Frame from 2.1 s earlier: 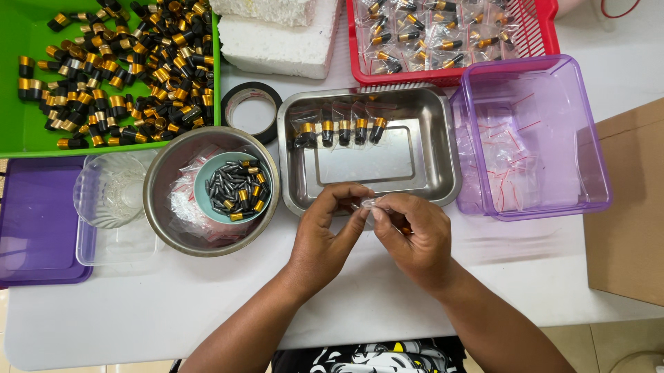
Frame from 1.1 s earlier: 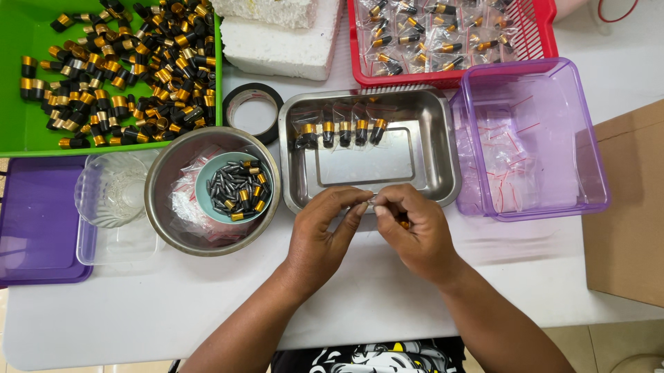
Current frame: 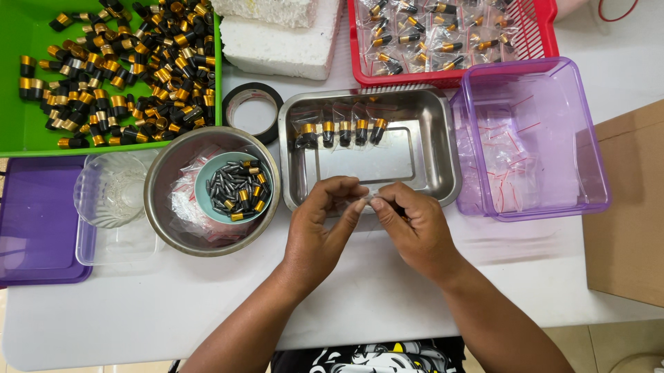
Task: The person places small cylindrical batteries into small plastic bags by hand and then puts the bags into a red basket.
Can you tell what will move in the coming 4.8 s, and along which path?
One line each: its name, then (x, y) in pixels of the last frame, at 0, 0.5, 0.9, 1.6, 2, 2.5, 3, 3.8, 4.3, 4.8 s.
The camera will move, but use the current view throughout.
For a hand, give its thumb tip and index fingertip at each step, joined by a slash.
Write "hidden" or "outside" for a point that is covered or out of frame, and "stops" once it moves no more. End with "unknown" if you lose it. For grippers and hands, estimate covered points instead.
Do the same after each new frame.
small clear zip bag: (367, 201) (367, 200) (367, 200) (367, 203) (366, 206) (368, 206) (361, 209) (363, 207) (363, 209) (360, 221)
left hand: (362, 203)/(358, 181) (362, 202)/(360, 186) (356, 201)/(360, 192) (359, 202)/(361, 196) (361, 204)/(365, 199) (362, 206)/(365, 204) (353, 197)/(362, 207) (356, 202)/(365, 198) (337, 193)/(367, 199) (342, 194)/(366, 191)
right hand: (377, 198)/(371, 210) (376, 205)/(371, 203) (376, 201)/(376, 211) (368, 213)/(369, 215) (368, 205)/(370, 220) (376, 209)/(373, 210) (357, 232)/(356, 220) (360, 224)/(353, 218) (369, 212)/(357, 215) (349, 235)/(355, 232)

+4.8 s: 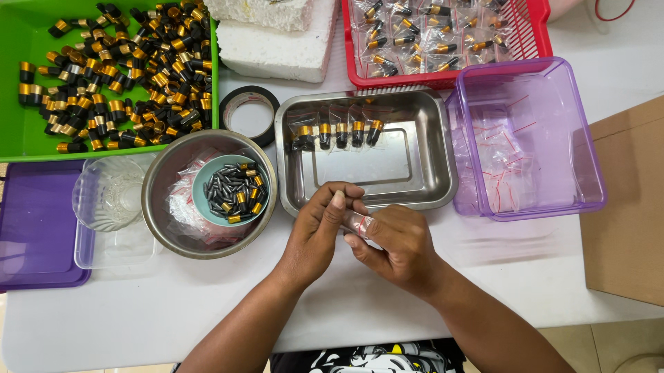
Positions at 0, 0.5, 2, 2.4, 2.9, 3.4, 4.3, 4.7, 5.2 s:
small clear zip bag: (357, 222) (355, 229) (352, 224) (353, 225) (356, 215) (352, 208) (347, 204) (344, 200) (348, 195)
black and gold battery: hidden hidden hidden hidden (389, 229) (395, 221) (405, 206) (398, 210) (388, 206)
left hand: (338, 195)/(362, 193) (342, 196)/(362, 193) (344, 197)/(360, 190) (343, 195)/(361, 192) (343, 193)/(360, 192) (339, 191)/(354, 191) (335, 188)/(350, 189) (333, 187)/(347, 185) (335, 189)/(341, 183)
right hand: (345, 236)/(352, 233) (348, 244)/(354, 245) (344, 239)/(349, 237) (354, 247)/(347, 231) (372, 227)/(362, 204) (404, 205)/(385, 191) (396, 200)/(380, 197) (400, 216)/(381, 215) (383, 208)/(371, 189)

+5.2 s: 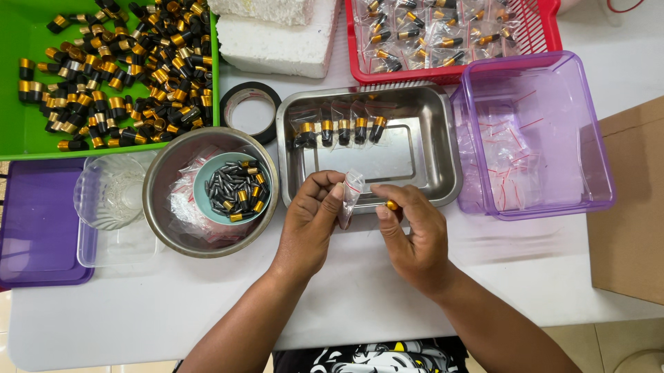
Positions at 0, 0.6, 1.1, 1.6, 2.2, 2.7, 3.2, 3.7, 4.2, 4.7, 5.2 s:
small clear zip bag: (351, 194) (352, 198) (362, 205) (364, 208) (366, 206) (364, 204) (364, 212) (361, 213) (360, 213) (367, 204) (362, 203)
black and gold battery: (392, 205) (397, 189) (386, 192) (374, 202) (361, 211) (364, 216) (361, 217) (359, 217) (357, 218) (364, 224) (355, 230)
left hand: (337, 188)/(344, 181) (340, 186)/(347, 186) (344, 191)/(351, 188) (350, 197)/(357, 193) (351, 199)/(358, 193) (371, 210)/(365, 191) (378, 222)/(367, 194) (373, 222)/(371, 195) (368, 221)/(370, 196) (366, 208)/(369, 198) (363, 207)/(362, 198)
right hand: (386, 207)/(374, 188) (399, 198)/(390, 186) (402, 207)/(401, 193) (384, 206)/(378, 194) (366, 218)/(364, 208) (383, 203)/(371, 205) (383, 202)/(371, 216) (373, 208)/(364, 210) (374, 208)/(364, 210) (367, 216)/(373, 195) (374, 210)/(370, 213)

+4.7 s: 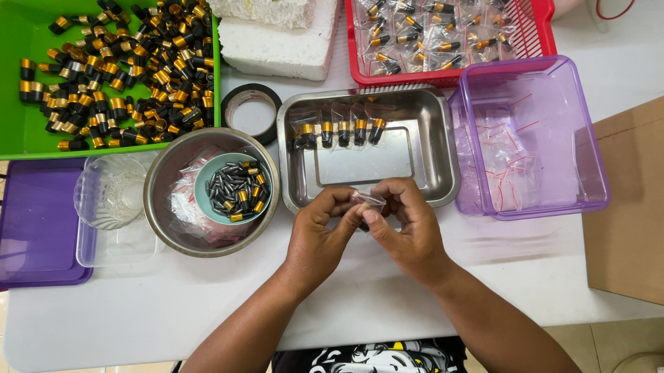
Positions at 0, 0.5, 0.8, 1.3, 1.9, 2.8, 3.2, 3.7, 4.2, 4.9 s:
right hand: (367, 215)/(372, 195) (373, 209)/(370, 213) (369, 208)/(364, 215) (371, 208)/(366, 221) (372, 207)/(365, 219) (373, 210)/(368, 221) (373, 208)/(365, 220) (372, 208)/(365, 220) (372, 208)/(367, 222) (379, 204)/(371, 218)

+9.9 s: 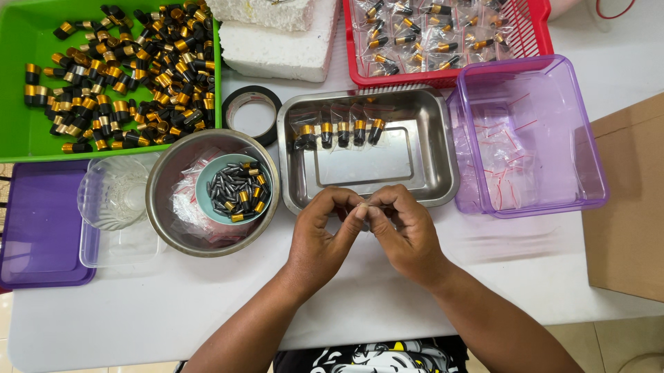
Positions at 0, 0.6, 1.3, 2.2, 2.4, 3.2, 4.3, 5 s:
right hand: (371, 209)/(367, 214) (375, 214)/(371, 219) (373, 215)/(367, 221) (369, 215)/(364, 219) (368, 213)/(362, 218) (368, 212)/(362, 220) (371, 209)/(369, 228) (375, 211)/(365, 221)

